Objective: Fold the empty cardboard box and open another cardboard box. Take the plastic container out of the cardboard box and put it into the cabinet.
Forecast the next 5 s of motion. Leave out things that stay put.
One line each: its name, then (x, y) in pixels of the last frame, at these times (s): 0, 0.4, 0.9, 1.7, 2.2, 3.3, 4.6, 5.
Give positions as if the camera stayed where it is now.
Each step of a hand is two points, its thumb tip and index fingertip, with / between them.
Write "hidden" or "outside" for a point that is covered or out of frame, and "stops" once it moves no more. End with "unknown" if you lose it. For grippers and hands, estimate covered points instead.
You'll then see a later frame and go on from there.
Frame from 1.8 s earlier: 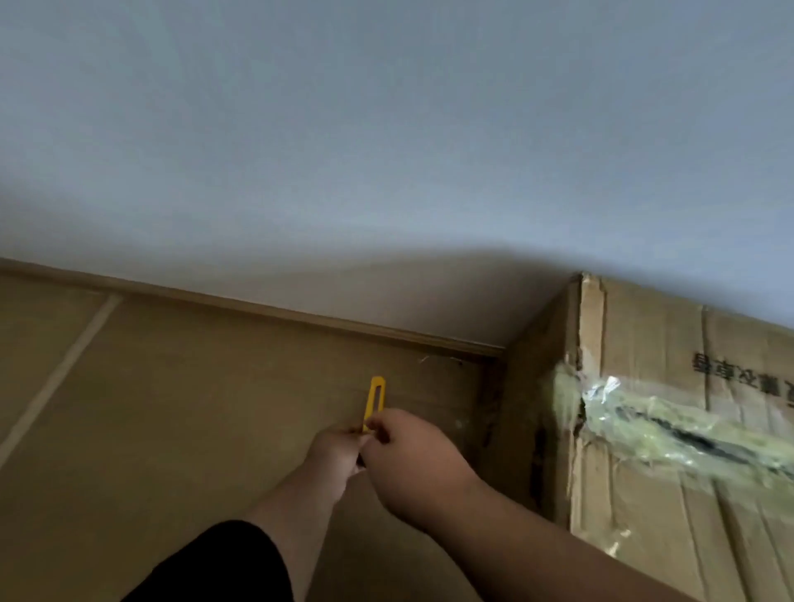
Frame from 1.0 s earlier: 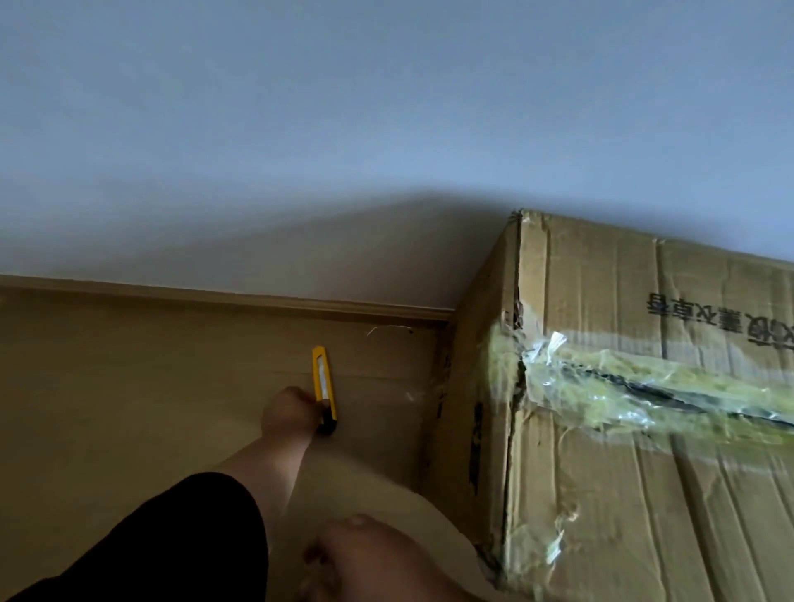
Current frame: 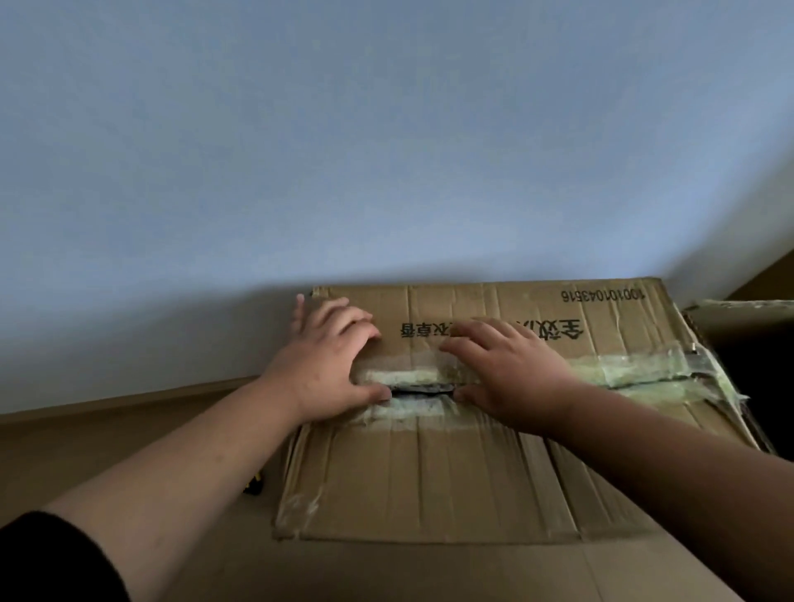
large taped cardboard box: (509, 416) (500, 415) (507, 407) (503, 396) (500, 385) (479, 402) (444, 462) (444, 462)
left hand: (394, 391)/(382, 332) (400, 375)/(392, 367) (442, 406)/(442, 383) (459, 406)/(431, 382) (487, 471)/(468, 448) (426, 600)/(458, 570) unknown
right hand: (451, 389)/(435, 331) (481, 389)/(447, 346) (510, 342)/(488, 321) (502, 230)/(496, 189) (558, 240)/(552, 207) (566, 268)/(563, 205) (433, 421)/(442, 399) unknown

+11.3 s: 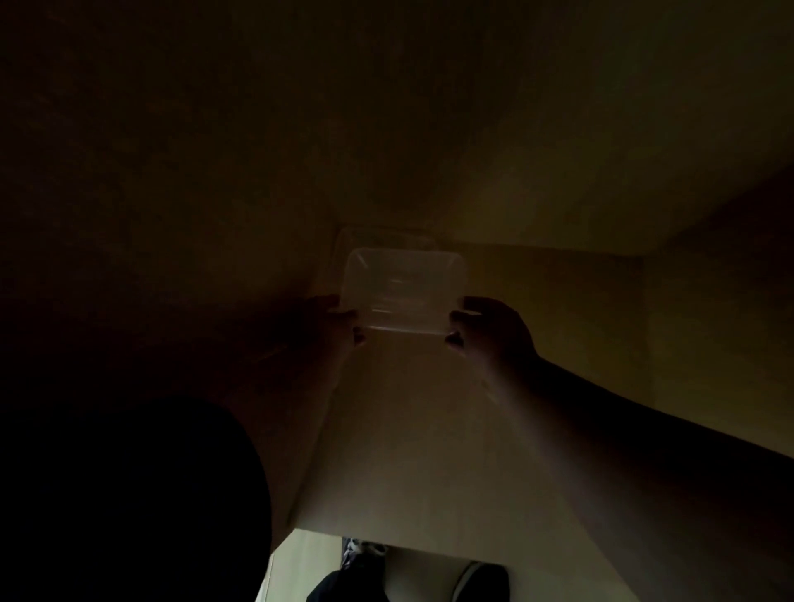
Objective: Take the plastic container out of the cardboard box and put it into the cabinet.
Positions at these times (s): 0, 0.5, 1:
clear plastic container: (403, 290) (389, 255) (372, 263)
right hand: (452, 317)/(456, 302) (433, 289)/(442, 273) (432, 307)/(454, 288)

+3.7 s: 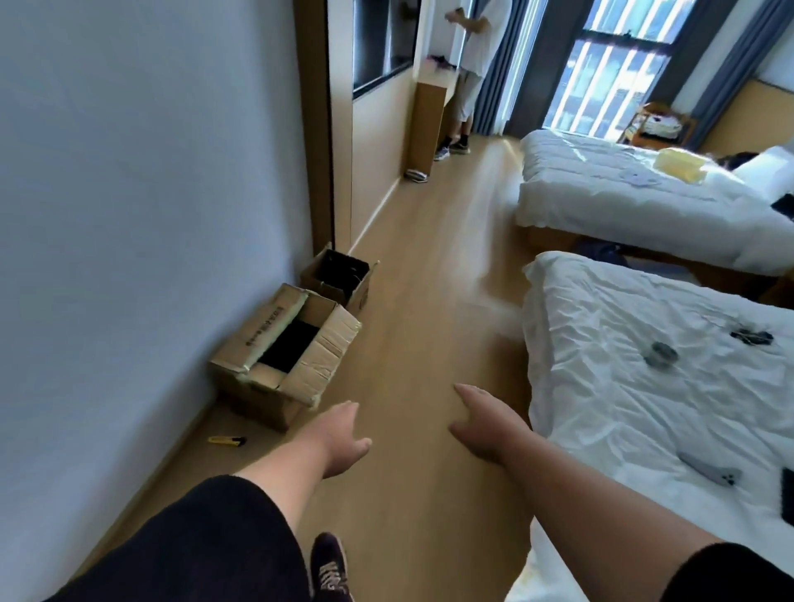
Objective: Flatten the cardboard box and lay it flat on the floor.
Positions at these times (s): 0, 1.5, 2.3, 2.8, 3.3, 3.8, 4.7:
left hand: (371, 435)/(354, 396) (322, 293)/(297, 297) (324, 287)/(307, 295) (345, 287)/(329, 294) (319, 328)/(304, 328) (319, 324)/(318, 336) (257, 346)/(256, 349)
right hand: (453, 421)/(457, 378) (354, 257)/(338, 252) (345, 264)/(334, 261) (348, 270)/(337, 270) (328, 297)/(319, 289) (303, 300)/(289, 288) (304, 295)/(298, 283)

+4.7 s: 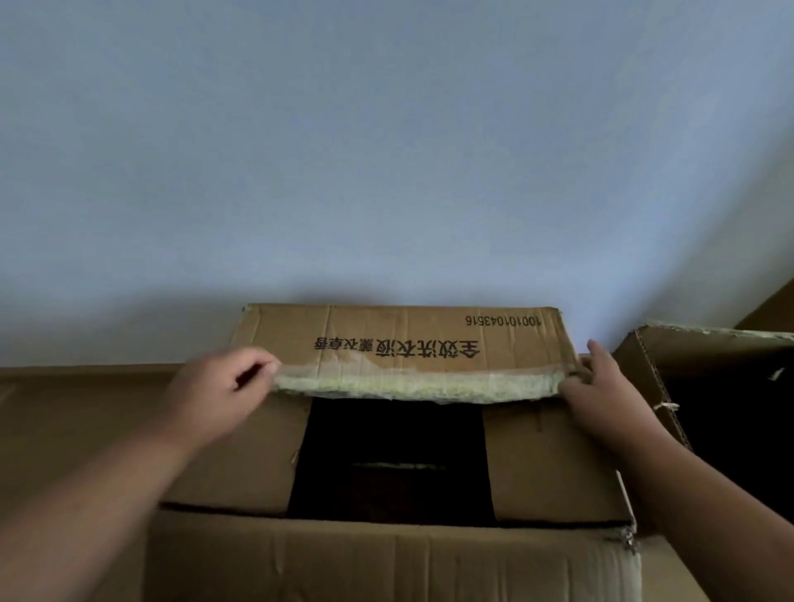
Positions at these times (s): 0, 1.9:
large taped cardboard box: (397, 441) (427, 493)
left hand: (274, 365)/(278, 367) (221, 395)/(247, 444)
right hand: (560, 380)/(587, 340) (572, 461)/(566, 491)

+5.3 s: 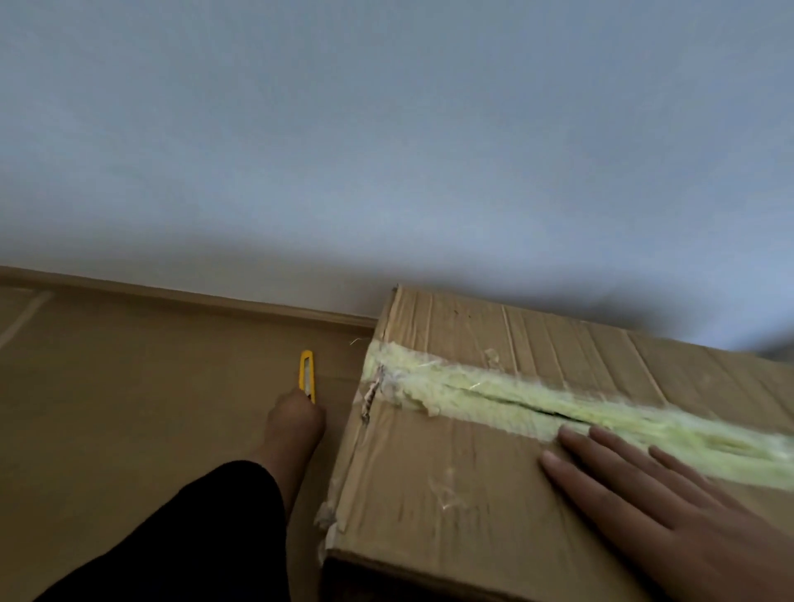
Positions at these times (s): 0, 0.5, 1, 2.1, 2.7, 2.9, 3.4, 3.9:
yellow utility knife: hidden hidden (343, 334) (754, 463) (752, 444) (764, 447) (712, 439) (591, 528)

